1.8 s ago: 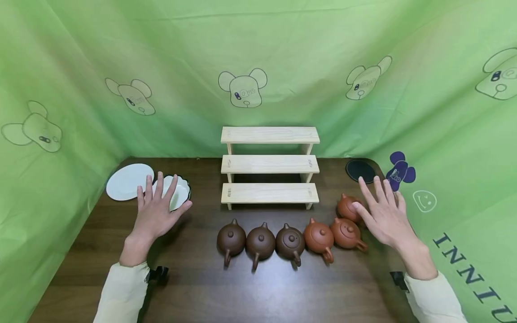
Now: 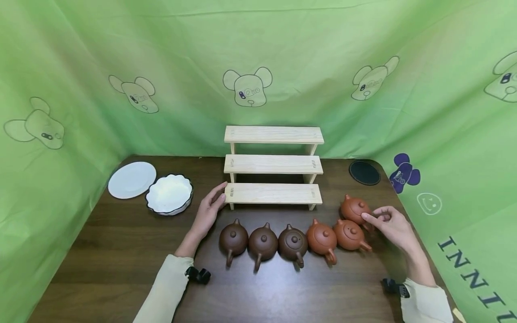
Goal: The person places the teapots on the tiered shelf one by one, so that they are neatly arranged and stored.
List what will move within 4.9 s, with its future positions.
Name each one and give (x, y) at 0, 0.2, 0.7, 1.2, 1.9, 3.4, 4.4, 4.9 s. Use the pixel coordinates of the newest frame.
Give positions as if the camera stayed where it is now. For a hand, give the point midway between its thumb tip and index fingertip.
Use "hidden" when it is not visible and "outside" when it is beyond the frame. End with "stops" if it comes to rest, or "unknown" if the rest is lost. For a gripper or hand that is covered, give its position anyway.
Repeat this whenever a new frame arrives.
reddish-brown clay teapot: (354, 210) (354, 210) (355, 210) (355, 210) (359, 198) (281, 139) (259, 125) (259, 126)
right hand: (376, 216) (373, 222) (372, 224) (373, 225) (376, 217) (287, 149) (260, 133) (266, 137)

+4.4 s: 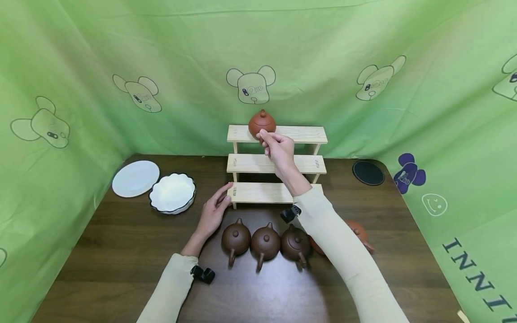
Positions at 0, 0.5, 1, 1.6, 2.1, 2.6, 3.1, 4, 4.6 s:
right hand: (263, 132) (269, 136) (282, 144) (304, 160) (327, 176) (350, 199) (369, 220) (376, 252) (372, 254)

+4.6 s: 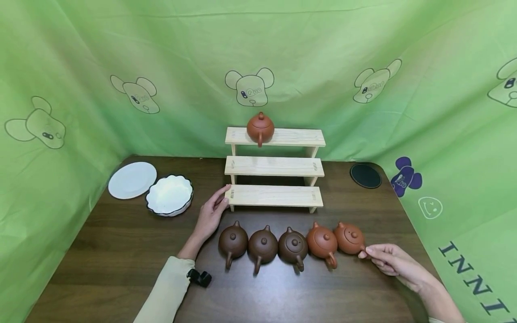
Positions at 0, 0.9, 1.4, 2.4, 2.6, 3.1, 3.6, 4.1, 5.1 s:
reddish-brown clay teapot: (351, 239) (355, 218) (339, 198) (311, 153) (306, 144) (297, 134) stops
right hand: (370, 257) (370, 239) (351, 217) (314, 169) (309, 159) (299, 147) (298, 141) (297, 140) (306, 143)

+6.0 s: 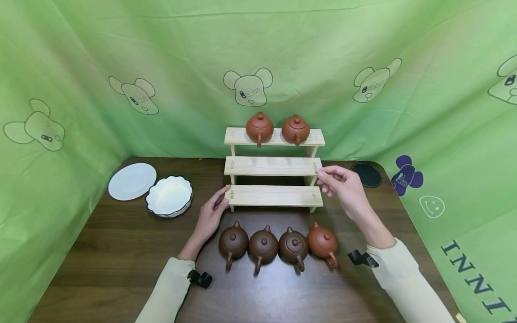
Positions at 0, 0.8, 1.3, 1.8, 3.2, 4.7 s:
reddish-brown clay teapot: (322, 242) (322, 242) (322, 242) (322, 242) (323, 242) (324, 222)
right hand: (322, 174) (339, 218) (341, 238) (343, 254) (334, 266) (332, 243)

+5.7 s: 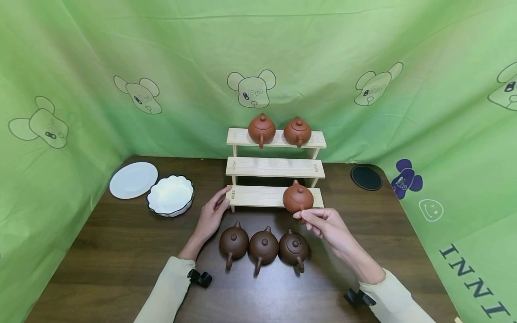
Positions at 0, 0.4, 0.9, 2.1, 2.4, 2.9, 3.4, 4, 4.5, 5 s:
reddish-brown clay teapot: (298, 198) (290, 187) (276, 174) (258, 163) stops
right hand: (301, 217) (291, 204) (277, 190) (256, 176) (255, 174) (255, 174) (255, 174) (255, 173) (261, 174) (268, 175)

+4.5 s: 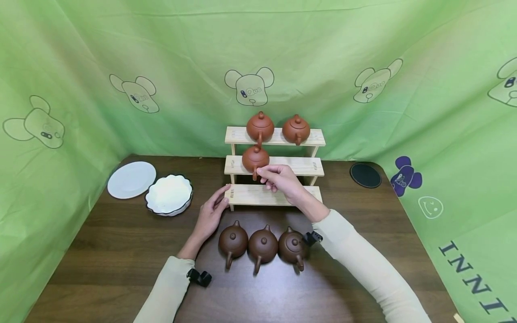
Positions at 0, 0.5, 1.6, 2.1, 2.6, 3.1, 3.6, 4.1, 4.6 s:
right hand: (260, 173) (267, 174) (287, 203) (303, 222) (313, 245) (314, 263) (307, 269) (302, 269) (303, 269)

